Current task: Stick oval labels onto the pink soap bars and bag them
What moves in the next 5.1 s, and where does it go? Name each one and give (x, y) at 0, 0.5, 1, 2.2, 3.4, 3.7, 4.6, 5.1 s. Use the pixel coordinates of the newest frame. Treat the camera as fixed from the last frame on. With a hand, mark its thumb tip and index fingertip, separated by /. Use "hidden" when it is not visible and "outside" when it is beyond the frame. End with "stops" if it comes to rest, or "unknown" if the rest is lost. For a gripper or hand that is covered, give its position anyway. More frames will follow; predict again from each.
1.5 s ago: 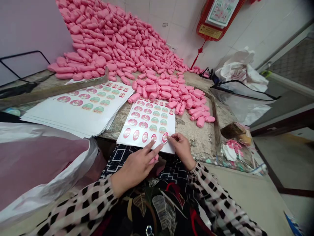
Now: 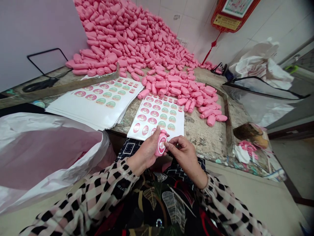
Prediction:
pink soap bar: (192, 106) (192, 106) (192, 106) (191, 109) (161, 151) stops
left hand: (160, 126)/(168, 135) (162, 129)/(168, 140) (171, 160)/(167, 140) unknown
right hand: (167, 143)/(169, 146) (166, 145)/(171, 142) (168, 141)/(171, 143) (194, 115)/(195, 110) (170, 133)/(169, 133) (169, 132)/(169, 133) (170, 132)/(169, 133) (169, 136)/(168, 138)

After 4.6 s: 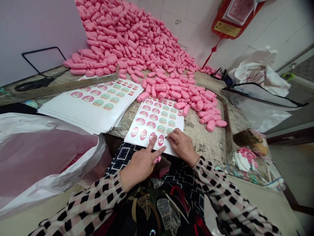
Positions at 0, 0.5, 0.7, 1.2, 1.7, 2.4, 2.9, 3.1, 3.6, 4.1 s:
pink oval label: (160, 140) (160, 140) (160, 140) (160, 140) (160, 140) (160, 140) (160, 140) (160, 140) (161, 141) (166, 137)

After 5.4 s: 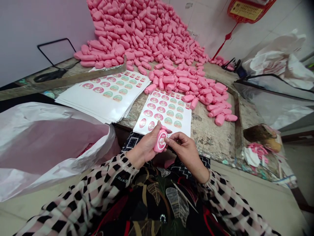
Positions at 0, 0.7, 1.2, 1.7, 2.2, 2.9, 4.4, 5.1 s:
pink soap bar: (160, 141) (162, 142) (168, 141) (108, 136) hidden hidden hidden hidden
pink soap bar: (194, 103) (194, 103) (194, 103) (194, 103) (195, 99) (173, 132) (157, 146) (157, 147)
pink oval label: (162, 140) (163, 143) (168, 142) (106, 139) hidden hidden hidden hidden
left hand: (161, 123)/(170, 132) (162, 123)/(172, 132) (168, 122)/(174, 134) (127, 132)/(122, 127) unknown
right hand: (167, 139)/(169, 142) (168, 141)/(173, 139) (174, 133)/(174, 139) (184, 126)/(184, 128) (194, 101)/(196, 102) (177, 133)/(176, 128) (167, 128)/(167, 129) (166, 127)/(166, 128)

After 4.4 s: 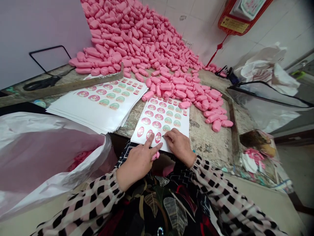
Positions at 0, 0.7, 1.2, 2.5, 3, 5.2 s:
pink oval label: (158, 138) (158, 138) (157, 138) (156, 158) (153, 157) hidden
left hand: (154, 155)/(162, 145) (156, 155)/(164, 144) (155, 155)/(165, 142) (150, 132)/(159, 140) (150, 133)/(161, 141) unknown
right hand: (166, 136)/(166, 138) (165, 135)/(164, 137) (163, 135)/(165, 137) (163, 149)/(165, 151) (160, 149)/(161, 150) (219, 124)/(221, 120)

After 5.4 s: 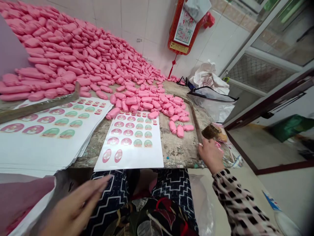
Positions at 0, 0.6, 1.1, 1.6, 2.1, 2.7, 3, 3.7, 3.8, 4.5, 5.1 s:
pink soap bar: (153, 115) (153, 115) (153, 115) (153, 115) (153, 115) (153, 115) (147, 119) (130, 195) (121, 203) (114, 180) (115, 181)
L-shaped wooden stick: (197, 125) (198, 124) (201, 135) (205, 152) (200, 131) (198, 134) stops
left hand: (110, 196)/(118, 181) (136, 192)/(141, 184) (140, 193)/(146, 186) (143, 194)/(148, 187) (137, 194)/(143, 187) (137, 190)/(144, 185) (134, 190)/(142, 184) (130, 184)/(144, 180) (133, 192)/(143, 187) (114, 180)/(122, 164) (114, 182)/(125, 163)
right hand: (200, 143)/(202, 142) (203, 145)/(204, 143) (208, 168)/(205, 162) (212, 190)/(209, 176) (207, 158)/(206, 153) (163, 126)/(159, 122) (153, 123)/(150, 118) (140, 180)/(138, 182) (130, 186)/(129, 188) (126, 150)/(128, 151) (126, 154)/(126, 155)

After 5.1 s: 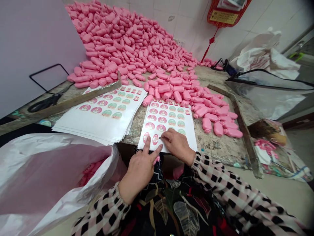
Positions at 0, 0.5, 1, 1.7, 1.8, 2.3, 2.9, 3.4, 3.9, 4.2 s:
pink soap bar: (156, 159) (157, 160) (156, 160) (149, 153) (150, 154) (148, 155) (149, 161) (142, 173) hidden hidden
pink soap bar: (207, 125) (207, 125) (207, 125) (207, 125) (207, 125) (207, 125) (207, 125) (207, 125) (207, 123) (163, 165)
pink oval label: (156, 139) (155, 139) (161, 132) (153, 149) (152, 152) (150, 154) (149, 163) (140, 177) hidden hidden
left hand: (153, 160)/(162, 146) (155, 159)/(162, 144) (154, 159)/(162, 146) (144, 135)/(155, 142) (144, 135)/(156, 142) (143, 135)/(156, 141) (158, 157)/(157, 151) (149, 164)/(148, 160) (100, 156)/(100, 145) (157, 173)/(155, 147)
right hand: (163, 138)/(162, 139) (160, 138)/(163, 140) (164, 132)/(168, 135) (158, 148)/(163, 149) (157, 150)/(162, 151) (154, 152)/(158, 153) (156, 150)/(160, 146) (166, 153)/(167, 145) (207, 127)/(211, 126) (170, 150)/(170, 154)

